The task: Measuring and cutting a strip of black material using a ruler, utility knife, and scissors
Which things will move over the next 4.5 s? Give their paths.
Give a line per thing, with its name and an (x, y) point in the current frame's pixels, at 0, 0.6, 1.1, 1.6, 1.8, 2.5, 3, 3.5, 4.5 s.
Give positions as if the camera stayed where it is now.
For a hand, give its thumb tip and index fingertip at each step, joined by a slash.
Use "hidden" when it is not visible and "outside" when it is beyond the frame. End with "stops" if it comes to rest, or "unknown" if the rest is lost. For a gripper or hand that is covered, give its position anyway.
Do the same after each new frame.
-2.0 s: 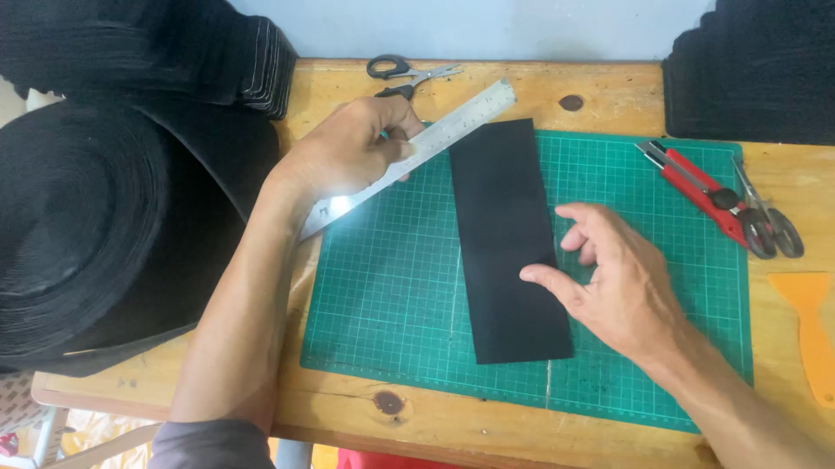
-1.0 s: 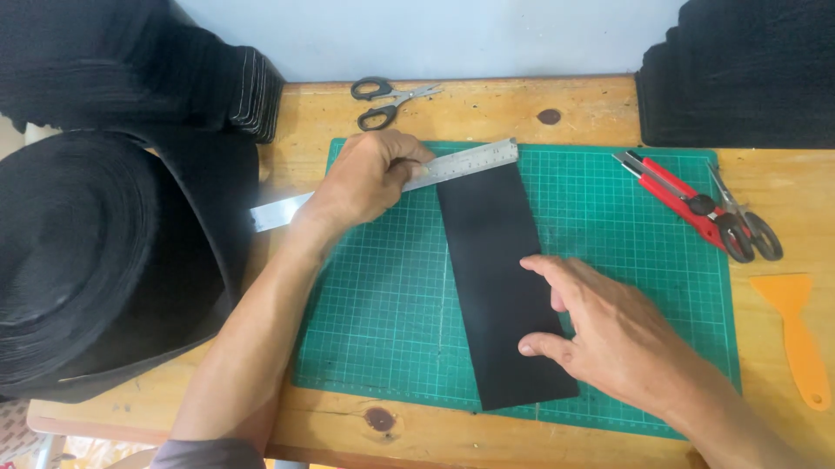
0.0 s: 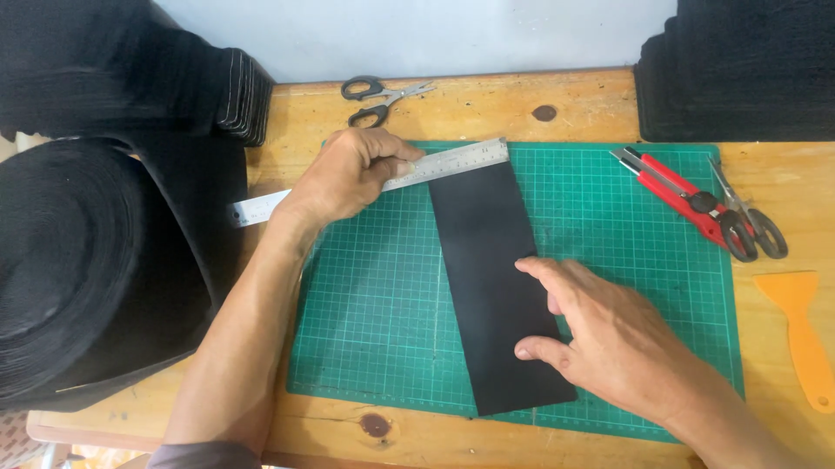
steel ruler: (374, 181) (374, 178) (373, 180) (370, 180) (381, 171) (396, 185) (429, 213) (457, 240) (549, 279)
black material strip: (498, 285) (496, 285) (497, 283) (499, 279) (499, 281) (519, 266) stops
left hand: (401, 165)/(422, 157) (390, 162)/(422, 157) (401, 162)/(423, 156) (394, 153)/(398, 128) (397, 148)/(389, 126) (403, 138)/(396, 131) (430, 176)/(429, 150) (456, 202)/(459, 182) (554, 268)/(530, 173)
right hand: (520, 352)/(522, 266) (523, 352)/(522, 268) (523, 353)/(524, 268) (570, 282)/(576, 268) (511, 306)/(556, 249) (537, 280)/(568, 229) (536, 279)/(561, 234) (533, 279)/(552, 233) (575, 279)/(578, 243)

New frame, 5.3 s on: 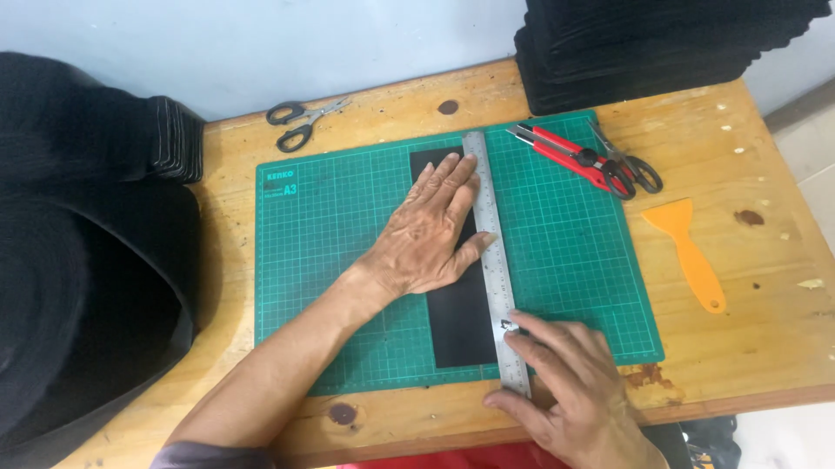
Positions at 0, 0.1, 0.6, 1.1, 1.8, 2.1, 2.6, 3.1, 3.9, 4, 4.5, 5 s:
left hand: (492, 238)/(479, 176) (493, 235)/(477, 173) (493, 239)/(477, 165) (494, 239)/(480, 166) (495, 241)/(485, 167) (494, 242)/(484, 168) (495, 243)/(485, 170) (494, 242)/(484, 167) (492, 243)/(481, 168) (492, 242)/(481, 167) (495, 243)/(487, 178) (501, 303)/(486, 177)
right hand: (482, 398)/(508, 339) (485, 407)/(506, 348) (487, 413)/(506, 372) (488, 411)/(508, 375) (516, 404)/(533, 393) (512, 401)/(530, 396) (512, 404)/(532, 399) (512, 406)/(526, 404) (514, 406)/(526, 404) (512, 407)/(526, 403) (516, 402)/(527, 396) (514, 403)/(530, 395)

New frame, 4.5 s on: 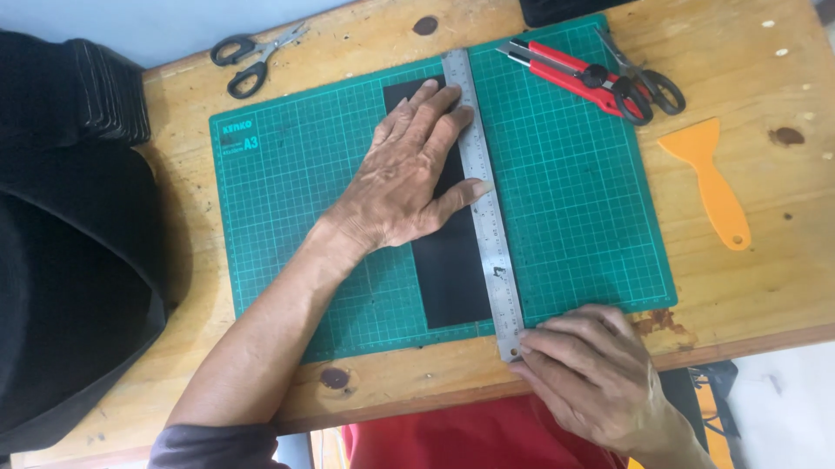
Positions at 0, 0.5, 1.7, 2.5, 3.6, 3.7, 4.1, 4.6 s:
left hand: (484, 187)/(471, 109) (493, 254)/(470, 108) (490, 251)/(474, 110) (488, 250)/(476, 144) (492, 251)/(474, 141) (491, 252)/(475, 142) (495, 253)/(478, 141) (499, 266)/(476, 144)
right hand: (511, 360)/(523, 353) (509, 362)/(526, 353) (496, 364)/(518, 339) (496, 363)/(521, 339) (587, 144)/(595, 120) (591, 117)/(614, 84) (543, 298)/(536, 277) (575, 244)/(579, 231)

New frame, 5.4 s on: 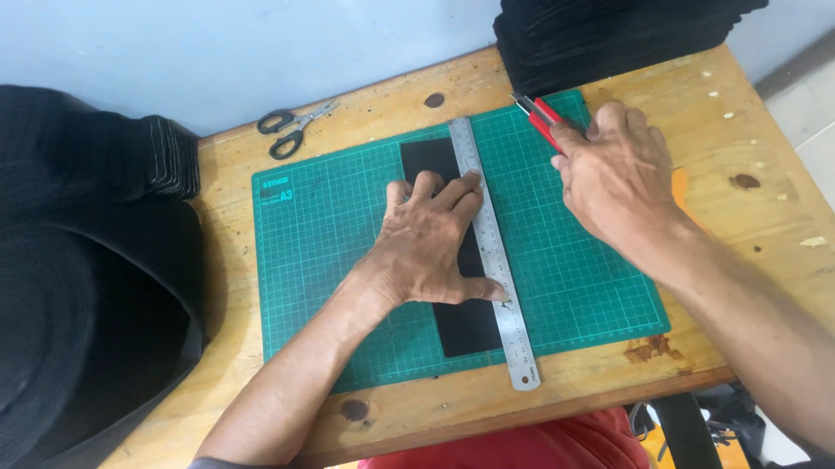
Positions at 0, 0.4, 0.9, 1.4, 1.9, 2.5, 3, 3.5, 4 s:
red utility knife: (556, 134) (570, 142) (587, 139) (583, 202) (598, 211) (543, 160) (524, 169) (514, 198) (520, 229)
right hand: (567, 168)/(563, 139) (588, 168)/(594, 150) (615, 174)/(594, 156) (619, 247)/(584, 194) (569, 214)/(599, 195) (513, 161)/(519, 133) (498, 169)/(502, 145) (492, 200)/(495, 171) (495, 230)/(502, 198)

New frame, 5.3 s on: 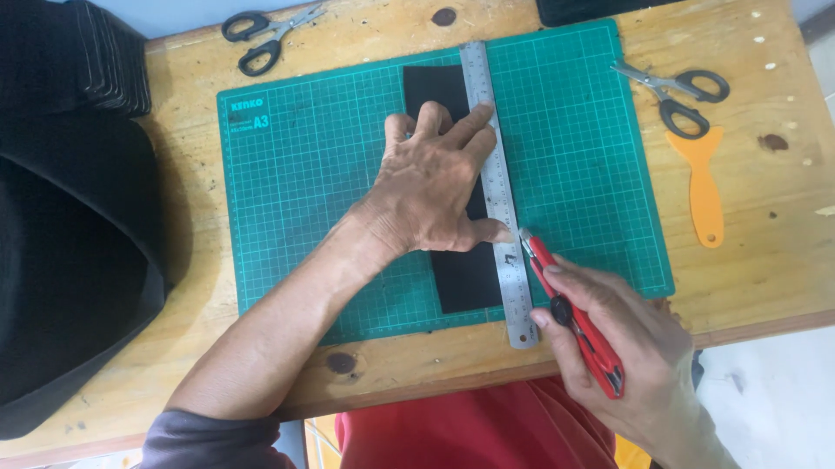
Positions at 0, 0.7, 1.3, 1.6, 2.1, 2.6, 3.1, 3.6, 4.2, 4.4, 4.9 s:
red utility knife: (574, 314) (603, 393) (561, 92) (542, 103) (545, 152) (540, 108) (541, 148) (550, 152) (544, 172) (550, 208) (562, 256)
left hand: (508, 243)/(488, 144) (508, 243)/(487, 140) (504, 234)/(487, 150) (507, 233)/(486, 154) (507, 236)/(484, 160) (507, 232)/(485, 157) (504, 236)/(485, 161) (503, 236)/(484, 161) (502, 234)/(484, 163) (503, 242)/(488, 147) (505, 243)/(489, 144)
right hand: (536, 313)/(546, 272) (561, 376)/(565, 334) (525, 88)/(543, 48) (507, 103)/(524, 64) (507, 156)/(521, 113) (507, 109)/(524, 69) (507, 150)/(525, 107) (513, 151)/(532, 113) (506, 176)/(527, 130) (520, 207)/(534, 171) (524, 259)/(543, 219)

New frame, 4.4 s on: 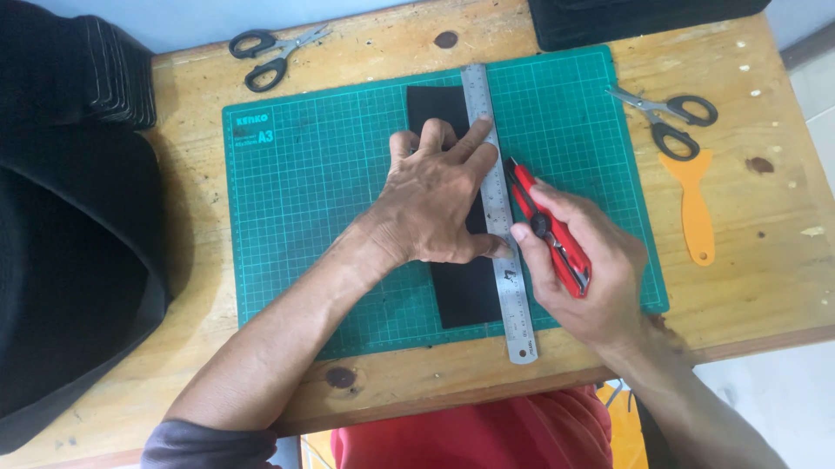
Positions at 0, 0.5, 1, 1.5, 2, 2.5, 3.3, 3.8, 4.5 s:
red utility knife: (549, 228) (561, 276) (588, 385) (583, 262) (571, 250) (572, 249) (564, 259) (590, 399) (609, 222)
right hand: (519, 226)/(534, 192) (523, 278)/(543, 239) (553, 378)/(556, 336) (549, 264)/(562, 227) (537, 254)/(548, 216) (539, 251)/(551, 216) (530, 262)/(544, 222) (554, 388)/(560, 347) (569, 232)/(575, 179)

